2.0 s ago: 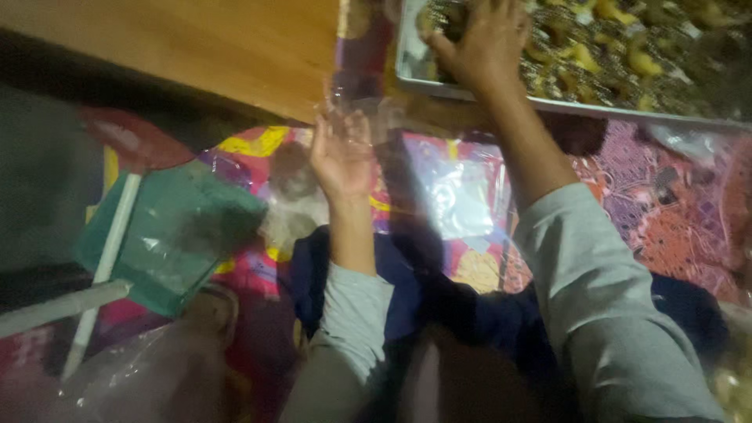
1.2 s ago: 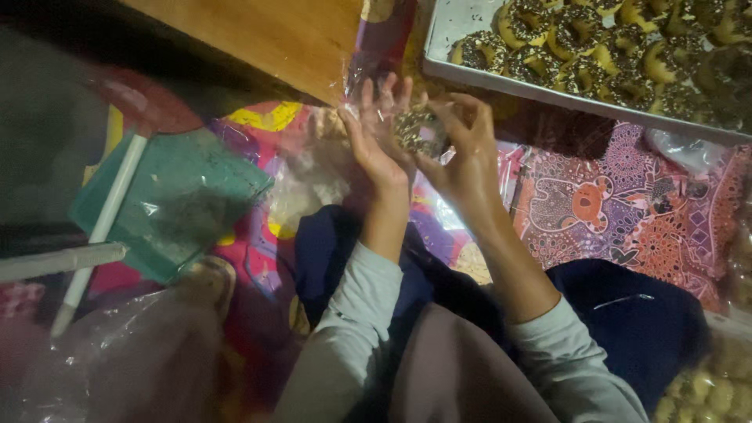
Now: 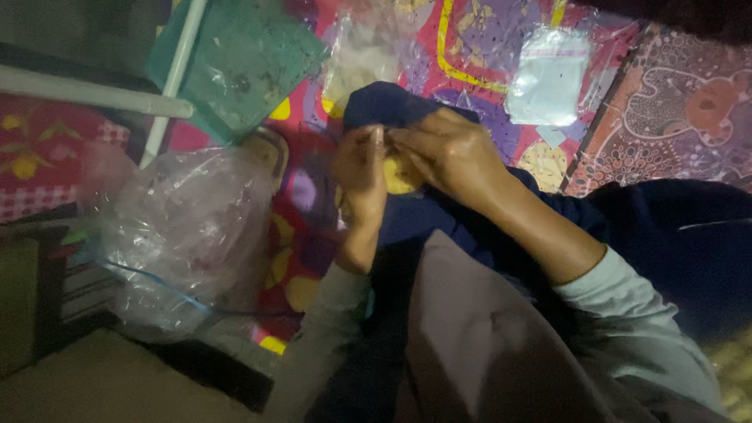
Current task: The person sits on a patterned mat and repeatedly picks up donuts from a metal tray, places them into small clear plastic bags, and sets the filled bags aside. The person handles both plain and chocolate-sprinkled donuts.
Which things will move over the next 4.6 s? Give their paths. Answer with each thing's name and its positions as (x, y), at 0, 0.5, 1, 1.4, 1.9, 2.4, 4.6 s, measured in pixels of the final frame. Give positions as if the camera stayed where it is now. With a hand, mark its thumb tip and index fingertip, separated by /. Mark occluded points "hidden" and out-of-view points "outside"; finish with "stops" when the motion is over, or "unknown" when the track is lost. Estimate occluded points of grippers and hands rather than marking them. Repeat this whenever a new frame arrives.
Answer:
chocolate-sprinkled donut: (399, 174) (408, 164) (407, 177) (399, 130) (576, 107) (622, 141) (622, 141)
small clear plastic bag: (398, 162) (405, 147) (406, 161) (399, 130) (572, 106) (622, 141) (622, 141)
small clear plastic bag: hidden hidden hidden hidden hidden (598, 85) outside
left hand: (377, 136)/(378, 134) (369, 146)/(375, 137) (363, 157)/(378, 155) (366, 151)/(368, 156) (555, 96)/(554, 85) (581, 76)/(584, 72) outside
right hand: (405, 151)/(396, 133) (449, 152)/(446, 133) (440, 143)/(434, 141) (450, 124)/(454, 128) (594, 100)/(593, 92) (640, 75)/(671, 50) outside

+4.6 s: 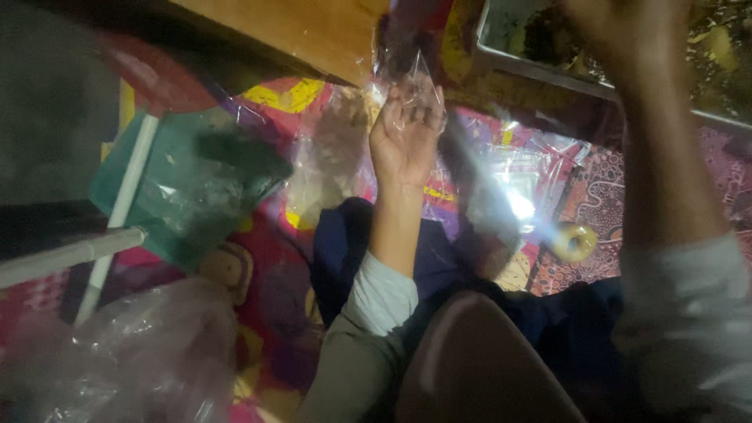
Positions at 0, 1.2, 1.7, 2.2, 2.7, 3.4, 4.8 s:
chocolate-sprinkled donut: (562, 33) (488, 185) (449, 282) (389, 351) (382, 346) (390, 324) (597, 233)
small clear plastic bag: (414, 100) (487, 172) (446, 282) (384, 342) (377, 334) (387, 319) (597, 233)
left hand: (391, 101)/(398, 88) (457, 173)/(452, 149) (442, 295)/(437, 280) (359, 297)/(363, 285) (343, 322)/(347, 306) (351, 301)/(352, 293) (547, 198)/(541, 172)
right hand: (549, 55)/outside (485, 203)/(516, 170) (447, 282)/(446, 247) (388, 327)/(386, 312) (439, 256)/(430, 239) (404, 284)/(403, 288) (550, 181)/(551, 171)

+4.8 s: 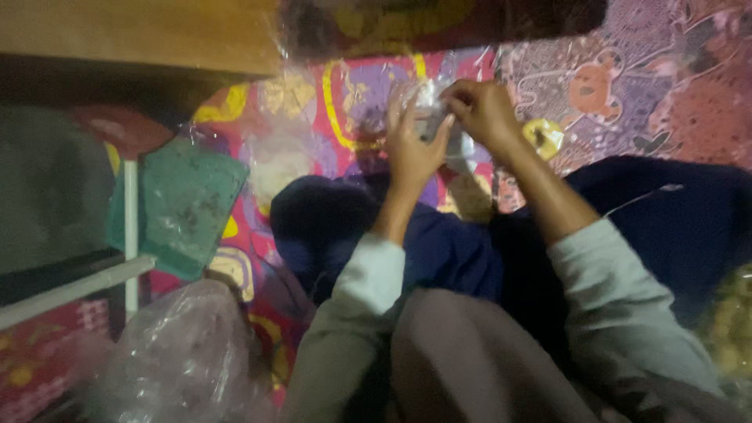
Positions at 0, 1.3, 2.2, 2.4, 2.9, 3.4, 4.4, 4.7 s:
chocolate-sprinkled donut: hidden outside (332, 104) (334, 112) (330, 138) (298, 262) (314, 276) (321, 262)
small clear plastic bag: (425, 106) (339, 106) (305, 90) (314, 89) (328, 135) (295, 257) (309, 272) (318, 251)
left hand: (438, 121)/(414, 97) (314, 79)/(310, 69) (277, 84)/(280, 66) (278, 96)/(279, 61) (384, 205)/(335, 161) (273, 237)/(281, 224) (294, 254)/(300, 245) (289, 256)/(300, 247)
right hand: (443, 104)/(445, 93) (359, 99)/(361, 89) (349, 134)/(351, 83) (344, 139)/(344, 87) (354, 165)/(353, 113) (295, 261)/(298, 251) (314, 262)/(284, 245) (356, 168)/(345, 153)

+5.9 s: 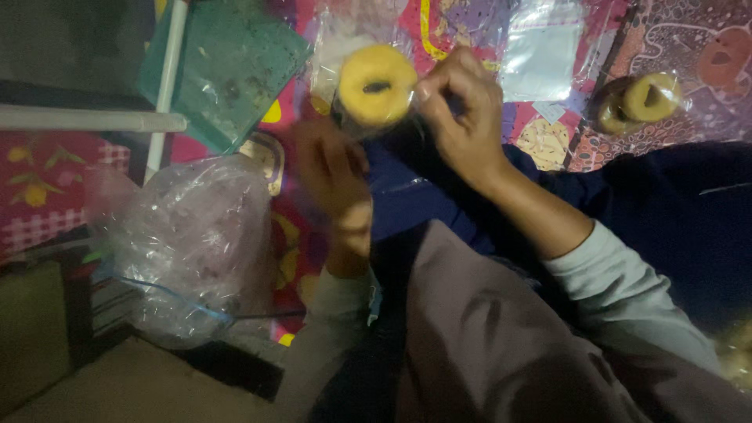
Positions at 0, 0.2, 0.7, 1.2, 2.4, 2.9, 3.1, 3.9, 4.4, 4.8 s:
chocolate-sprinkled donut: (616, 109) (616, 109) (616, 109) (628, 117) outside hidden hidden hidden hidden hidden
chocolate-sprinkled donut: (650, 98) (650, 98) (650, 98) (658, 117) outside hidden hidden hidden hidden hidden
chocolate-sprinkled donut: (377, 86) (398, 142) (496, 112) (680, 112) outside hidden hidden hidden hidden hidden
small clear plastic bag: (616, 109) (616, 109) (616, 109) (628, 117) outside hidden hidden hidden hidden hidden
small clear plastic bag: (650, 98) (650, 98) (650, 98) (658, 117) outside hidden hidden hidden hidden hidden
small clear plastic bag: (377, 94) (399, 147) (496, 112) (680, 112) outside hidden hidden hidden hidden hidden
small clear plastic bag: hidden hidden hidden hidden hidden hidden (610, 67) (647, 17) outside outside
left hand: (336, 145)/(344, 146) (365, 152)/(371, 161) (481, 140)/(476, 142) (651, 104)/(619, 105) (712, 217)/(716, 214) (648, 156)/(648, 143) (609, 62)/(611, 35) (632, 44)/outside outside outside
right hand: (427, 98)/(434, 110) (425, 130)/(434, 140) (518, 103)/(505, 101) (706, 97)/(710, 100) outside unknown

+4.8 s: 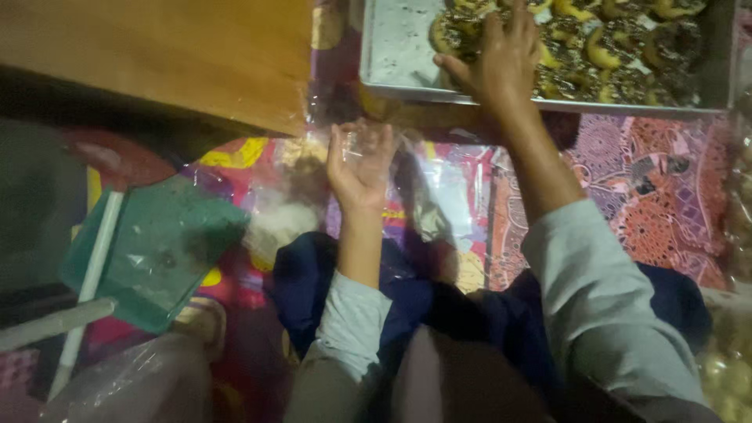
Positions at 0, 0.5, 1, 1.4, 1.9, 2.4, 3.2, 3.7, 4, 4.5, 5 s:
chocolate-sprinkled donut: (461, 35) (365, 170) (358, 166) (314, 290) (315, 344) (335, 331) (326, 310) (349, 272) (494, 201) (537, 212) (537, 212)
small clear plastic bag: (367, 143) (338, 151) (359, 152) (325, 272) (318, 324) (336, 311) (328, 298) (352, 271) (491, 202) (537, 212) (537, 212)
left hand: (335, 132)/(348, 129) (303, 138)/(321, 125) (392, 217)/(351, 178) (309, 280)/(307, 265) (298, 301)/(298, 291) (305, 314)/(304, 305) (291, 304)/(299, 301) (339, 295)/(339, 296) (429, 201)/(423, 191) (445, 191)/(446, 181) (428, 176)/(416, 163)
right hand: (443, 59)/(488, 23) (384, 183)/(388, 133) (368, 185)/(378, 139) (336, 277)/(328, 252) (310, 323)/(298, 311) (378, 240)/(369, 226) (334, 287)/(321, 288) (379, 267)/(381, 256) (506, 188)/(501, 196) (460, 177)/(473, 155) (458, 201)/(460, 179)

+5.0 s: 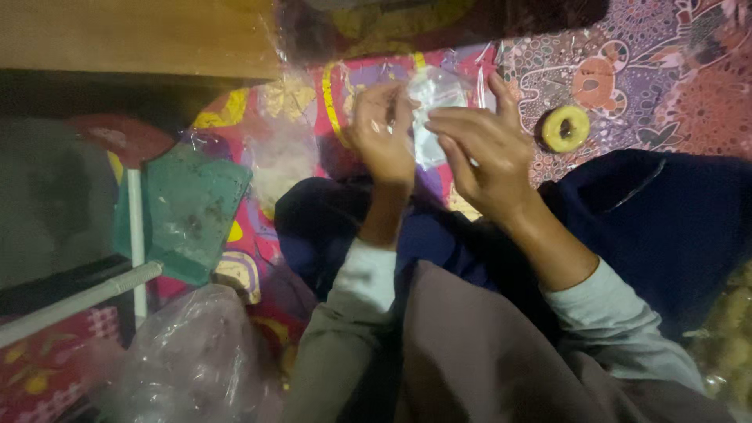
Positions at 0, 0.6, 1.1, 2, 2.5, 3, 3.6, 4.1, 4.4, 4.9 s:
chocolate-sprinkled donut: hidden hidden hidden (341, 121) (336, 123) (325, 188) (309, 272) (302, 267) (319, 255) (282, 235)
small clear plastic bag: (421, 103) (323, 54) (314, 62) (336, 113) (333, 115) (326, 188) (301, 258) (297, 256) (314, 243) (282, 235)
left hand: (409, 100)/(393, 85) (302, 50)/(288, 25) (268, 67)/(289, 43) (320, 134)/(333, 93) (354, 154)/(312, 149) (350, 211)/(338, 194) (283, 244)/(284, 235) (276, 271)/(277, 259) (267, 279)/(263, 254) (261, 261)/(273, 260)

